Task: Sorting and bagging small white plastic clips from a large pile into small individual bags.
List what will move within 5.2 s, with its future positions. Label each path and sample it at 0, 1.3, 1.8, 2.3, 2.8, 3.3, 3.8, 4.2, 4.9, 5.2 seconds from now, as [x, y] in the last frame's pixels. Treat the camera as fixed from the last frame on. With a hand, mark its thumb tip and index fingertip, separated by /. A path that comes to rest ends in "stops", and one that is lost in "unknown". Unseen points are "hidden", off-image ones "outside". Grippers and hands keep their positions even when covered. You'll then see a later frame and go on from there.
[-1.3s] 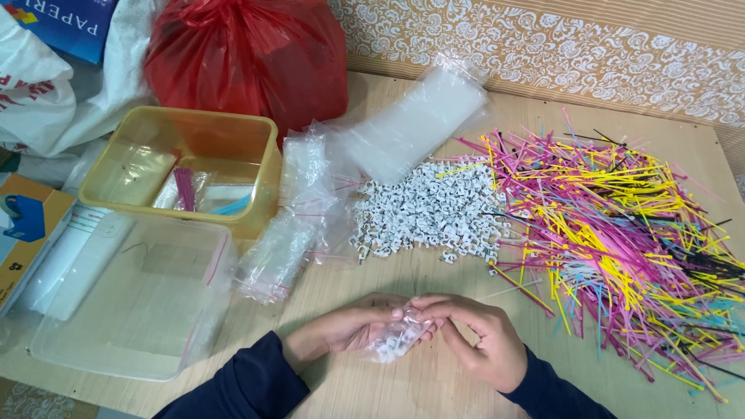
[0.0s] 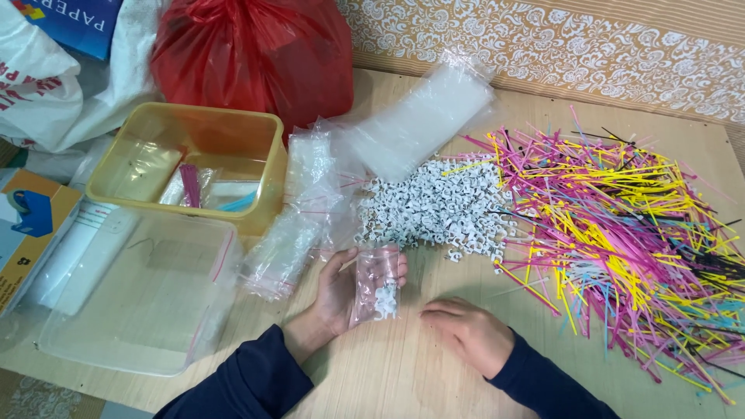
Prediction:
small clear zip bag of white clips: [377, 286] [409, 338] [415, 343] [413, 302] [421, 284] [423, 289] [432, 305] [434, 288] [432, 302] [427, 301]
left hand: [359, 249]/[397, 249] [419, 329]/[441, 323] [419, 334]/[446, 323] [377, 283]/[420, 269] [421, 318]/[429, 289] [423, 316]/[424, 298] [428, 318]/[427, 308] [427, 312]/[424, 304] [421, 309]/[424, 291] [418, 303]/[419, 299]
right hand: [438, 323]/[421, 320] [435, 330]/[432, 317] [442, 319]/[444, 305] [424, 318]/[422, 308] [431, 313]/[438, 280] [427, 318]/[424, 300] [433, 317]/[424, 299] [431, 314]/[423, 299] [431, 317]/[434, 294] [431, 315]/[430, 303]

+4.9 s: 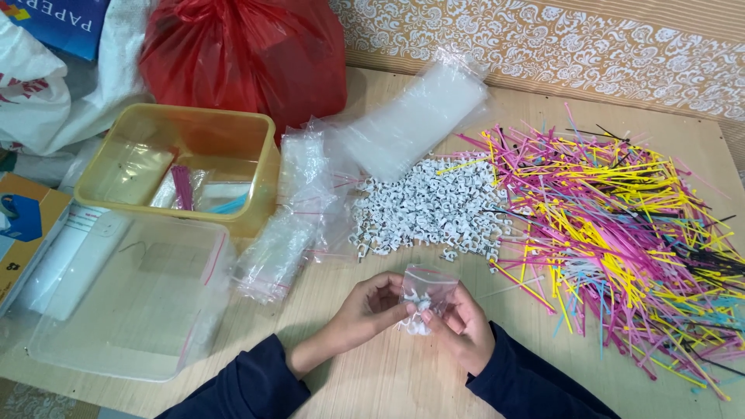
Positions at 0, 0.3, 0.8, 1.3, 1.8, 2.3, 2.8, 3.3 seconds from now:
small clear zip bag of white clips: [425, 300] [420, 299] [418, 324] [418, 328] [414, 327] [419, 340] [416, 330] [415, 328]
left hand: [414, 308]/[417, 290] [410, 301]/[412, 297] [414, 311]/[415, 297] [407, 299]/[399, 305] [406, 298]/[401, 303] [414, 313]/[413, 315] [407, 298]/[400, 306] [407, 304]/[399, 307]
right hand: [425, 315]/[427, 292] [424, 313]/[423, 301] [437, 304]/[433, 303] [436, 304]/[436, 308] [434, 306]/[428, 299] [423, 312]/[425, 316] [432, 304]/[434, 311] [431, 306]/[429, 316]

